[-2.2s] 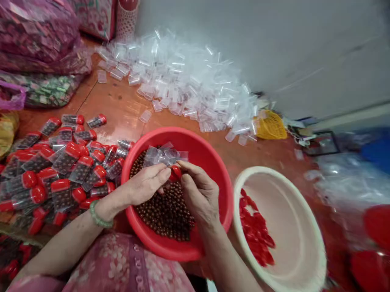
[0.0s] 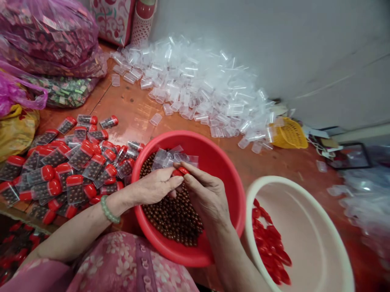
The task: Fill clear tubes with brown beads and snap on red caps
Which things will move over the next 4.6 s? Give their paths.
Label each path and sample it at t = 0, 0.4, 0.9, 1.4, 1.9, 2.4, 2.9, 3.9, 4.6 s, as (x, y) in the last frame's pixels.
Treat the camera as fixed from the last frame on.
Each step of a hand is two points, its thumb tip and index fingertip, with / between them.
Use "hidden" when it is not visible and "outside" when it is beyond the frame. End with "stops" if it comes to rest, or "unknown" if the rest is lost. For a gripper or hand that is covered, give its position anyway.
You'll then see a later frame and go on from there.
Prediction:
clear tube of brown beads: (174, 180) (172, 184) (170, 180) (175, 182) (169, 183) (170, 189) hidden hidden hidden
left hand: (185, 179)/(180, 187) (183, 182)/(178, 189) (187, 172)/(190, 176) (195, 193)/(187, 192) (170, 155)/(185, 174) (167, 165)/(170, 181) (91, 146)/(81, 138) (188, 102)/(187, 103) (175, 191)/(196, 166)
right hand: (183, 177)/(181, 165) (163, 196)/(175, 163) (156, 189)/(178, 159) (170, 189)/(180, 165) (161, 188)/(175, 160) (157, 188)/(169, 167) (167, 182)/(165, 172) (200, 167)/(199, 157) (186, 193)/(182, 182)

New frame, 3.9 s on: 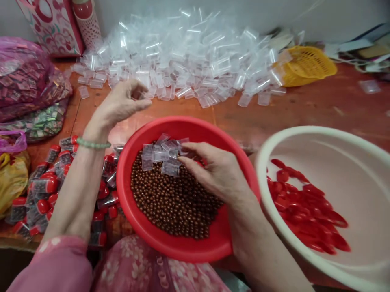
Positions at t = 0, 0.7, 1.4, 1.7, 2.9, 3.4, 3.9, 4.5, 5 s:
clear tube of brown beads: hidden (170, 183) (175, 190) (171, 202) (164, 189) (158, 189) (156, 188) (153, 185) (149, 181)
red tube cap: hidden hidden (195, 171) (195, 171) (195, 171) (192, 167) (196, 168) (176, 173) (166, 175)
left hand: (144, 99)/(149, 98) (164, 190)/(173, 161) (169, 196)/(179, 166) (158, 200)/(179, 177) (172, 201)/(171, 173) (173, 203)/(171, 195) (170, 200)/(172, 192) (175, 198)/(164, 188) (167, 187)/(161, 180)
right hand: (179, 159)/(177, 148) (169, 193)/(166, 182) (169, 197)/(166, 189) (174, 201)/(162, 192) (162, 201)/(156, 190) (193, 175)/(190, 171) (199, 172)/(199, 171) (170, 173)/(176, 150) (173, 182)/(160, 166)

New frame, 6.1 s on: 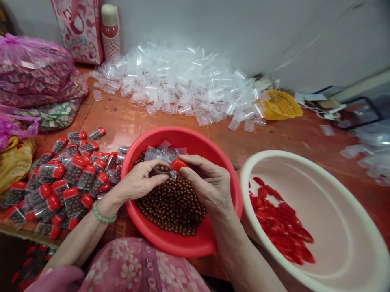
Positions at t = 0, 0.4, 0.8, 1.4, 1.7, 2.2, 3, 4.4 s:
red tube cap: (179, 165) (175, 165) (177, 161) (167, 158) (160, 162) (162, 163) (166, 163) (168, 165)
left hand: (171, 181)/(176, 178) (168, 183)/(172, 175) (162, 185)/(171, 168) (152, 190)/(175, 174) (155, 190)/(172, 174) (164, 185)/(174, 177) (166, 181)/(170, 174) (173, 182)/(183, 174)
right hand: (179, 169)/(179, 157) (177, 168)/(175, 157) (179, 165)/(178, 153) (169, 160)/(164, 152) (162, 162)/(156, 155) (166, 165)/(160, 158) (170, 165)/(165, 159) (173, 169)/(170, 158)

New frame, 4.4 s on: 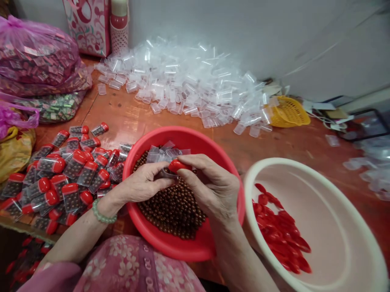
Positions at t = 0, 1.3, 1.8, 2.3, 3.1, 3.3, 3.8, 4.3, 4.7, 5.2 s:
clear tube of brown beads: (168, 173) (159, 175) hidden hidden hidden hidden hidden hidden hidden hidden
red tube cap: (177, 166) (163, 166) hidden hidden hidden hidden hidden hidden hidden hidden
clear tube of brown beads: hidden hidden hidden hidden (166, 164) (162, 166) (154, 201) (153, 197) (152, 194) (159, 192)
left hand: (178, 183)/(189, 176) (171, 178)/(167, 182) unknown
right hand: (180, 171)/(178, 159) (154, 181)/(158, 158) unknown

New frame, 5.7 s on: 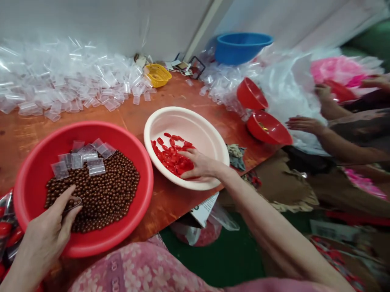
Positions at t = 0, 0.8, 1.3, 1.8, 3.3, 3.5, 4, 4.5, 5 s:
clear tube of brown beads: (73, 204) (80, 206) (110, 170) (95, 152) (66, 195) (64, 194) (60, 195) (62, 197) (78, 194)
handful of red caps: (183, 161) (166, 158) (169, 144) (110, 162) (79, 176) stops
red tube cap: hidden hidden hidden hidden hidden hidden hidden (111, 166) (85, 178)
left hand: (79, 209)/(75, 187) (84, 209)/(83, 194) (113, 176)/(117, 172) (100, 156)/(101, 154) (73, 204)/(76, 189) (71, 204)/(73, 185) (65, 210)/(68, 186) (73, 202)/(76, 196) (91, 192)/(84, 189)
right hand: (179, 174)/(176, 151) (167, 167)/(167, 162) (166, 153)/(171, 138) (116, 174)/(109, 154) (114, 208)/(115, 212) (110, 196)/(113, 199) (124, 171)/(124, 170) (111, 167)/(110, 161) (85, 180)/(86, 167)

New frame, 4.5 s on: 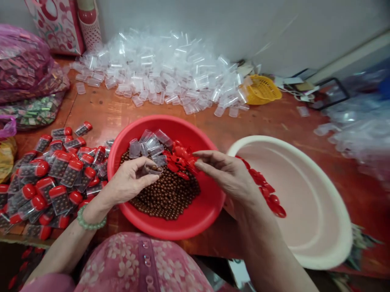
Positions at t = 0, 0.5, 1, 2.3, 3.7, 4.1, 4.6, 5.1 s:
clear tube of brown beads: (152, 170) (161, 174) (158, 173) (147, 165) (145, 173) (150, 172) stops
red tube cap: (193, 163) (172, 163) (171, 163) (159, 170) (144, 159) (157, 164) stops
left hand: (164, 180)/(162, 175) (175, 178)/(168, 173) (165, 179)/(163, 171) (160, 176)/(157, 168) (149, 184)/(164, 174) (156, 184)/(161, 177) (156, 181)/(160, 176) (146, 180)/(158, 175)
right hand: (194, 164)/(191, 157) (176, 165)/(172, 153) (173, 158)/(172, 146) (165, 175)/(158, 164) (145, 161)/(141, 156) (158, 165)/(154, 161) stops

